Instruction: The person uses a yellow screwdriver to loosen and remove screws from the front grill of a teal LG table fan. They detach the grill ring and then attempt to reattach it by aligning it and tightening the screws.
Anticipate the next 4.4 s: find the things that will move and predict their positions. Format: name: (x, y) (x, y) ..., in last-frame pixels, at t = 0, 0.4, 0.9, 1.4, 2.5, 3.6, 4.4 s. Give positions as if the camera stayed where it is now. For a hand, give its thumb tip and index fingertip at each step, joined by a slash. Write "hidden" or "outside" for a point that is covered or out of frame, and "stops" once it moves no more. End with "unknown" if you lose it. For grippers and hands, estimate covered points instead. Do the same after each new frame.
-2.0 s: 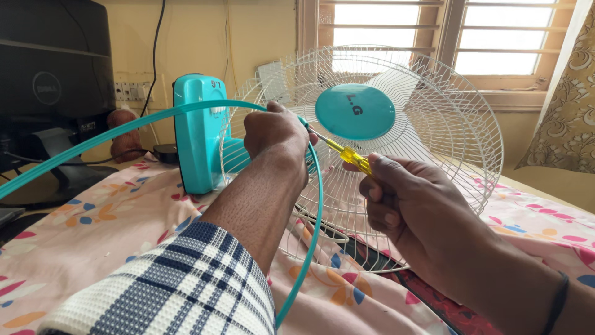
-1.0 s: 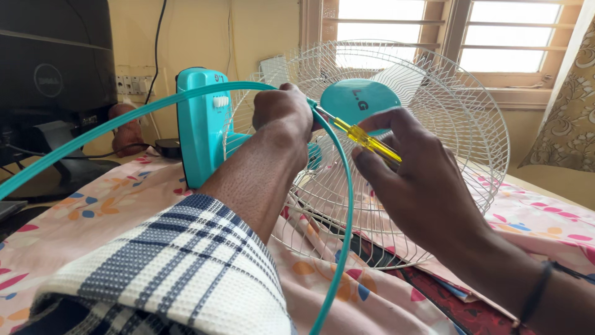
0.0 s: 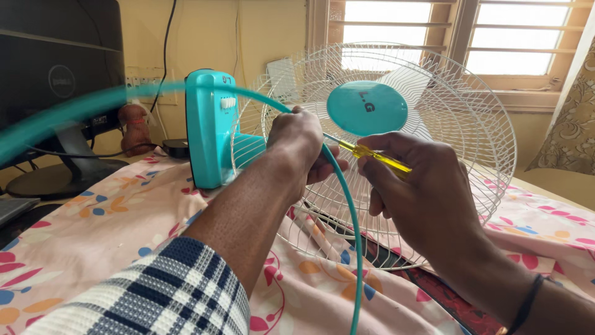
yellow screwdriver: (364, 153) (348, 164) (350, 160) (347, 151) (365, 154) (384, 163) (398, 127)
teal plastic grill ring: (244, 92) (244, 98) (250, 84) (247, 68) (257, 62) (234, 50) (386, 126)
left hand: (295, 108)/(317, 136) (304, 106)/(317, 134) (314, 95)/(325, 127) (313, 97)/(328, 124) (335, 94)/(348, 120) (360, 122)/(343, 110) (331, 78)/(329, 92)
right hand: (359, 157)/(355, 152) (350, 177)/(337, 185) (364, 151)/(344, 176) (335, 151)/(345, 174) (367, 159)/(355, 172) (368, 166)/(365, 178) (405, 134)/(396, 137)

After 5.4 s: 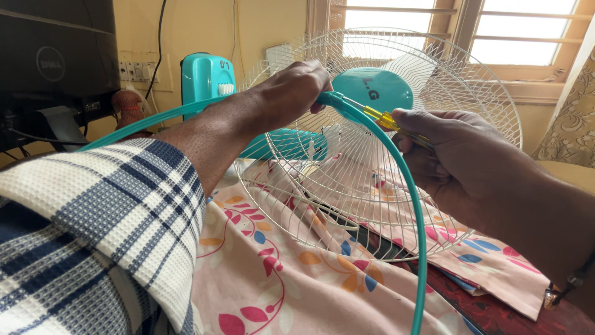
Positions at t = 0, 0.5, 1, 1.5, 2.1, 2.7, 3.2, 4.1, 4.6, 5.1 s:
yellow screwdriver: (388, 122) (383, 123) (389, 125) (395, 116) (394, 120) (411, 119) (402, 119) (411, 108) (406, 106) (394, 106)
teal plastic grill ring: (372, 126) (375, 139) (382, 128) (394, 123) (386, 127) (394, 127) (394, 123) (400, 115) (398, 115) (259, 41)
left hand: (332, 83)/(324, 102) (340, 98)/(328, 116) (345, 89)/(331, 113) (343, 76)/(332, 103) (351, 79)/(350, 91) (357, 83)/(359, 98) (359, 75)/(358, 89) (357, 69)/(359, 88) (347, 83)/(362, 73) (354, 74)/(360, 63)
right hand: (406, 114)/(409, 132) (389, 130)/(383, 131) (410, 128)/(389, 149) (408, 121)/(384, 140) (410, 117)/(396, 142) (411, 129)/(413, 123) (413, 117)/(398, 140) (403, 120)/(402, 95) (414, 104)/(404, 111) (398, 106)/(379, 122)

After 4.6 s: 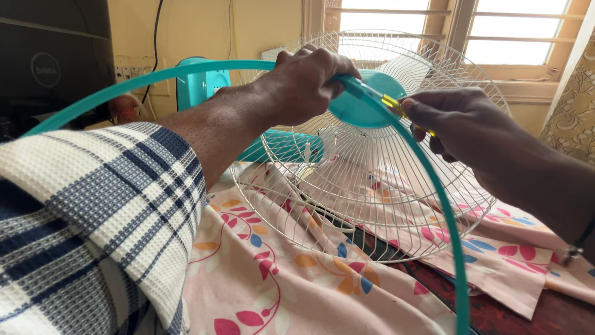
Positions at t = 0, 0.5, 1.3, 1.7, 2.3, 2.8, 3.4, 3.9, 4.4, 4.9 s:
yellow screwdriver: (398, 108) (386, 109) (377, 153) (443, 93) (420, 112) (411, 117) (423, 156) (466, 269) (453, 280) (453, 280)
teal plastic grill ring: (390, 117) (252, 46) (260, 40) (272, 38) (277, 46) (268, 44) (275, 44) (278, 43) (265, 27) (218, 31)
left hand: (340, 86)/(355, 76) (346, 77)/(352, 66) (368, 110)/(370, 115) (372, 121)/(367, 101) (374, 118)/(372, 132) (366, 124)/(364, 133) (358, 129)/(349, 138) (355, 117)/(344, 126) (354, 113)/(348, 106) (353, 88)/(367, 100)
right hand: (406, 107)/(396, 113) (389, 109)/(371, 125) (370, 153)/(361, 160) (417, 100)/(405, 93) (393, 128)/(387, 128) (380, 131)/(381, 134) (420, 131)/(401, 138) (444, 264)/(452, 252) (441, 253)/(448, 244) (396, 99)/(383, 95)

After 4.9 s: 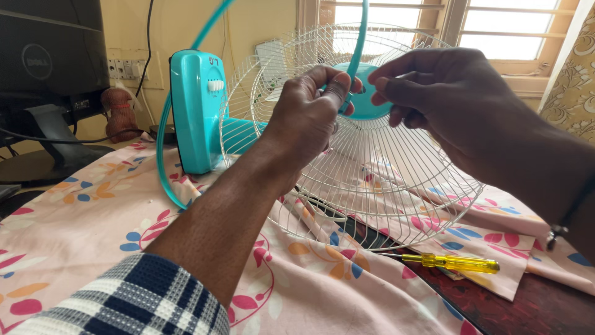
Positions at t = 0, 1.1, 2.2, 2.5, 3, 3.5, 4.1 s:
teal plastic grill ring: (212, 20) (178, 38) (219, 23) (243, 26) (242, 19) (245, 23) (247, 22)
left hand: (345, 78)/(358, 91) (359, 84)/(361, 83) (358, 85)/(364, 85) (361, 83)/(364, 85) (360, 75)/(366, 77) (357, 78)/(365, 81) (360, 80)/(366, 83)
right hand: (386, 89)/(373, 86) (371, 93)/(363, 103) (380, 88)/(370, 108) (374, 99)/(367, 112) (378, 88)/(364, 103) (375, 92)/(362, 105) (374, 101)/(367, 100)

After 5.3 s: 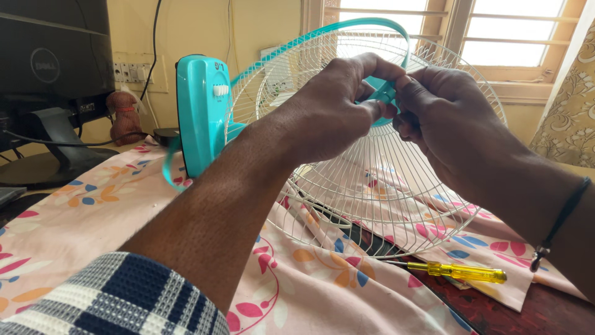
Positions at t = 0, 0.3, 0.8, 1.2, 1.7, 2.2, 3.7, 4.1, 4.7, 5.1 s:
yellow screwdriver: (444, 270) (444, 270) (444, 270) (442, 268) (435, 211) (406, 115) (383, 134) (386, 129) (391, 137) (391, 137)
teal plastic grill ring: (293, 43) (293, 46) (296, 47) (266, 38) (240, 36) (227, 32) (169, 75) (147, 72) (150, 67) (155, 68)
left hand: (382, 105)/(395, 80) (374, 104)/(388, 80) (364, 95)/(362, 69) (337, 59)/(359, 85) (314, 50)/(325, 80) (309, 74)/(331, 90) (352, 47)/(365, 75) (361, 51)/(372, 67) (350, 65)/(378, 70) (357, 66)/(385, 71)
right hand: (400, 84)/(384, 100) (394, 78)/(382, 95) (405, 115)/(397, 116) (452, 280)/(448, 265) (445, 219)/(448, 221) (427, 114)/(403, 127) (391, 118)/(374, 127) (393, 113)/(363, 124) (392, 123)/(371, 134) (401, 126)/(375, 141)

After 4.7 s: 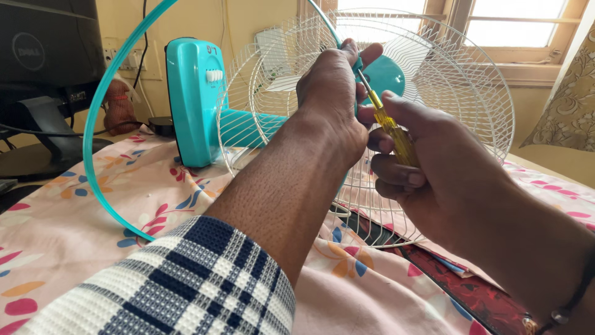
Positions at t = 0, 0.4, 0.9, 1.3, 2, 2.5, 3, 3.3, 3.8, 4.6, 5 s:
yellow screwdriver: (384, 119) (384, 120) (383, 117) (385, 118) (384, 111) (369, 116) (370, 123) (341, 104) (343, 110) (360, 142) (359, 134)
teal plastic grill ring: (125, 48) (131, 50) (124, 44) (126, 44) (115, 30) (126, 29) (136, 29) (136, 62) (138, 58) (143, 55) (120, 32)
left hand: (343, 45)/(372, 50) (349, 45)/(379, 50) (349, 33)/(376, 34) (349, 33)/(383, 36) (345, 32)/(377, 36) (339, 53)/(364, 55) (322, 61)/(334, 63) (304, 70)/(318, 71) (304, 78)/(319, 78) (316, 79)/(333, 75) (313, 73)/(336, 71)
right hand: (387, 106)/(364, 118) (397, 108)/(369, 125) (393, 104)/(366, 116) (393, 101)/(366, 114) (398, 104)/(372, 117) (373, 126)/(377, 136) (373, 110)/(354, 136) (336, 107)/(343, 127) (353, 114)/(357, 121) (353, 129)/(351, 134) (347, 137)/(356, 131)

